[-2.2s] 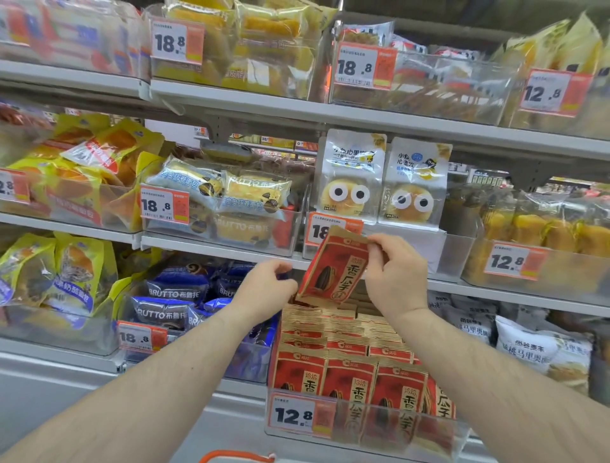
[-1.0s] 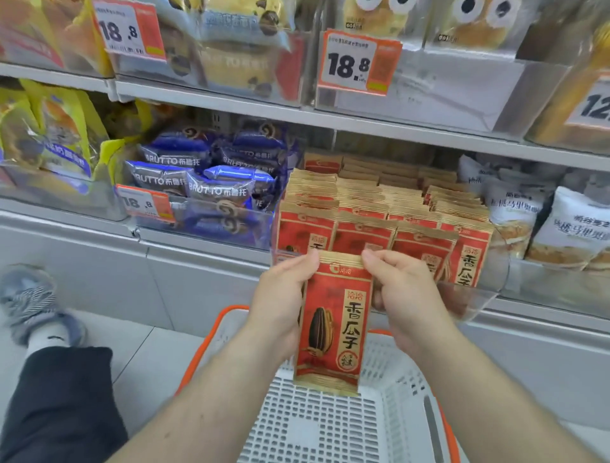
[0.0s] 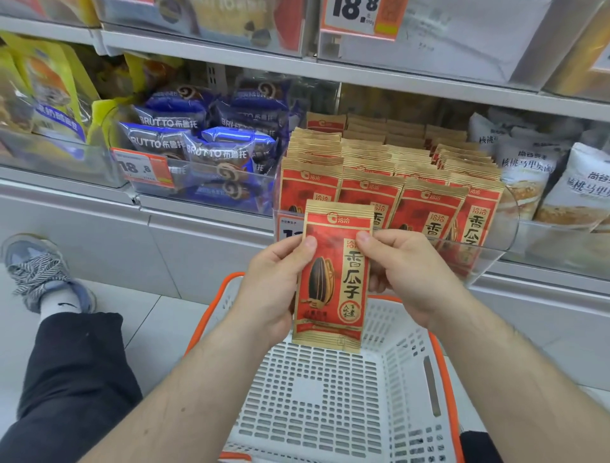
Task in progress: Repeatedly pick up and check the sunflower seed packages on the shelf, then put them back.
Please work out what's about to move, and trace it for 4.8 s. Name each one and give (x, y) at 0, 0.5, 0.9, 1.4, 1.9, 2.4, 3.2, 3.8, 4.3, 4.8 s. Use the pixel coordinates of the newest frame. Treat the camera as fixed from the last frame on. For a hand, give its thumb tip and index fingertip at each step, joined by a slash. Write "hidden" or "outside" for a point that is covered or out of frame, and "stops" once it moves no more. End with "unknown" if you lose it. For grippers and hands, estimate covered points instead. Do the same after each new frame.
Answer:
red and gold sunflower seed packet: (333, 276) (329, 254) (323, 262) (324, 309) (327, 319) (312, 305) (297, 304) (310, 314) (316, 323) (313, 314)
left hand: (313, 241)/(327, 242) (311, 260)/(322, 253) (307, 268)/(315, 259) (338, 316)/(338, 286) (329, 288)/(322, 268) (305, 267)/(302, 273) (288, 272)/(299, 276) (283, 265)/(307, 270) (290, 269)/(317, 274) (281, 261)/(310, 268)
right hand: (355, 235)/(348, 261) (349, 269)/(345, 281) (346, 323)/(333, 282) (330, 263)/(336, 275) (334, 265)/(328, 288) (317, 300)/(333, 318) (322, 308)/(334, 315) (309, 313)/(310, 310) (334, 265)/(328, 286) (325, 290)/(332, 307)

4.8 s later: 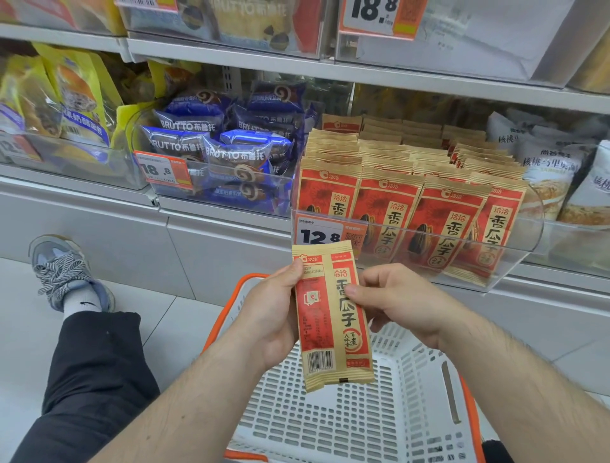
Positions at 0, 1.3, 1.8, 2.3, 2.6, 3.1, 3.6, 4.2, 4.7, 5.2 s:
red and gold sunflower seed packet: (332, 314) (332, 313) (347, 334) (336, 314) (330, 315) (332, 317) (338, 282) (374, 147) (365, 76) (336, 117)
left hand: (300, 261)/(328, 268) (348, 304)/(340, 290) (351, 335)/(364, 320) (343, 304)/(346, 297) (331, 304)/(335, 296) (341, 306)/(351, 298) (318, 267)/(339, 271) (334, 96)/(349, 120) (335, 139)/(335, 132) (330, 147)/(333, 146)
right hand: (344, 289)/(350, 307) (335, 335)/(343, 316) (354, 277)/(352, 299) (340, 332)/(359, 342) (353, 367)/(356, 377) (342, 334)/(347, 322) (346, 274)/(348, 274) (393, 149)/(386, 156) (381, 88)/(385, 108) (350, 117)/(347, 126)

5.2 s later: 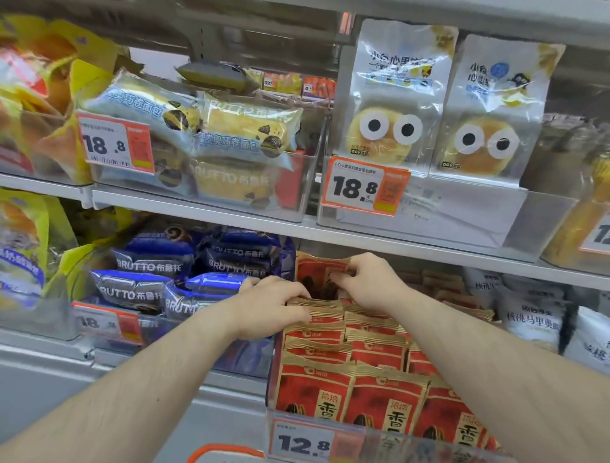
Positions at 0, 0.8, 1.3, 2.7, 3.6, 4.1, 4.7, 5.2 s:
red and gold sunflower seed packet: hidden hidden (325, 294) (310, 262) outside outside outside outside
left hand: (313, 309)/(315, 302) (314, 313)/(318, 306) (307, 303)/(313, 300) (272, 169)/(262, 150) outside outside outside outside
right hand: (332, 270)/(330, 280) (331, 263)/(328, 263) (328, 267)/(321, 259) (347, 204)/(328, 221) (359, 459)/outside outside outside outside

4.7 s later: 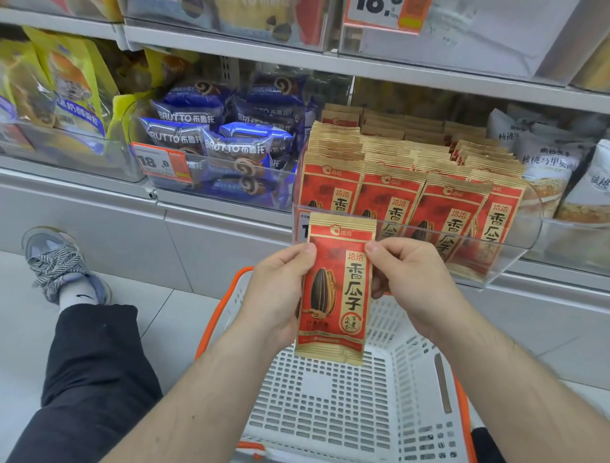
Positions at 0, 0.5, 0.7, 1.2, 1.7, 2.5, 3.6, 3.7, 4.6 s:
red and gold sunflower seed packet: (335, 288) (335, 263) (329, 259) (324, 285) (338, 316) (317, 293) (325, 309) stops
left hand: (312, 246)/(332, 252) (315, 249)/(334, 246) (307, 245)/(329, 245) (337, 272)/(322, 254) (354, 287)/(346, 268) (303, 257)/(308, 264) (295, 262)/(321, 269) (300, 265)/(325, 269) (296, 262)/(324, 271)
right hand: (367, 243)/(355, 264) (361, 252)/(352, 272) (346, 295)/(341, 274) (327, 323)/(335, 297) (353, 264)/(349, 287) (336, 330)/(355, 344) (322, 317)/(327, 302) (330, 287)/(333, 288) (339, 306)/(341, 307)

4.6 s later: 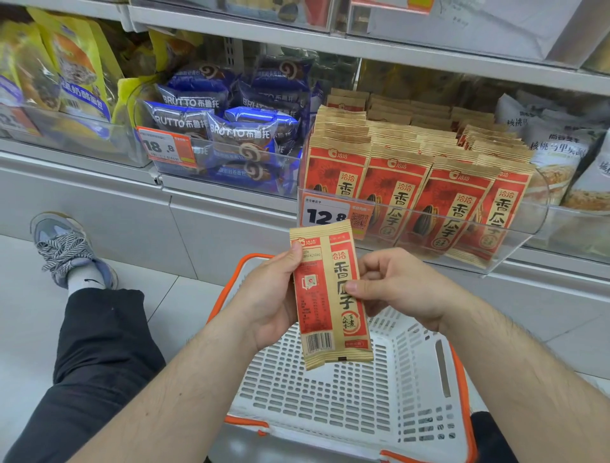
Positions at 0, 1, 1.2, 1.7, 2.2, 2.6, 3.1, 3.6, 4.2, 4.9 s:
red and gold sunflower seed packet: (331, 294) (326, 284) (336, 301) (345, 321) (321, 283) (323, 288) (332, 290) (329, 289) (368, 154) (363, 64)
left hand: (301, 245)/(328, 255) (348, 292)/(328, 263) (347, 316)/(345, 279) (345, 280)/(352, 297) (311, 249)/(307, 255) (306, 251)/(305, 257) (314, 248)/(336, 251) (300, 233)/(327, 240) (319, 88)/(347, 103) (339, 128)/(341, 110)
right hand: (344, 288)/(345, 290) (332, 319)/(335, 290) (347, 252)/(346, 264) (340, 261)/(346, 280) (340, 322)/(359, 331) (345, 322)/(354, 341) (328, 284)/(330, 280) (336, 278)/(332, 278) (389, 168)/(383, 160) (391, 66)/(384, 90)

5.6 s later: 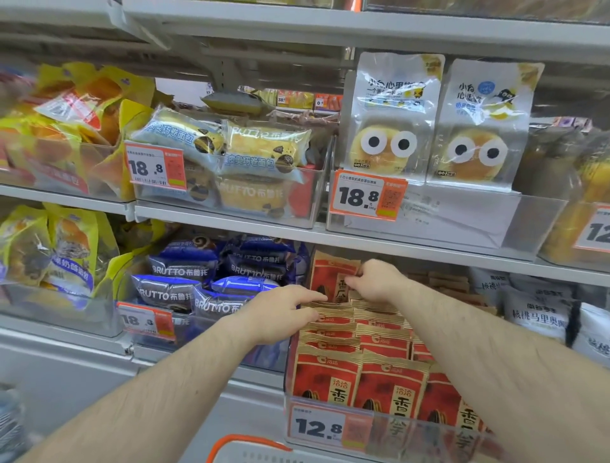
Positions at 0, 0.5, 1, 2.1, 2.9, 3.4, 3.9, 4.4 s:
red and gold sunflower seed packet: hidden hidden (334, 293) (327, 266) (329, 403) outside outside outside
left hand: (318, 308)/(330, 292) (322, 306)/(324, 298) (324, 302)/(328, 302) (290, 233)/(310, 237) (306, 324)/(325, 326) (326, 406)/(349, 408) (326, 420)/(349, 418) (334, 434)/(352, 430)
right hand: (343, 277)/(352, 288) (346, 274)/(344, 272) (341, 283)/(336, 297) (335, 260)/(326, 254) (341, 349)/(333, 352) (366, 418)/(371, 451) (387, 427)/outside (394, 420)/outside

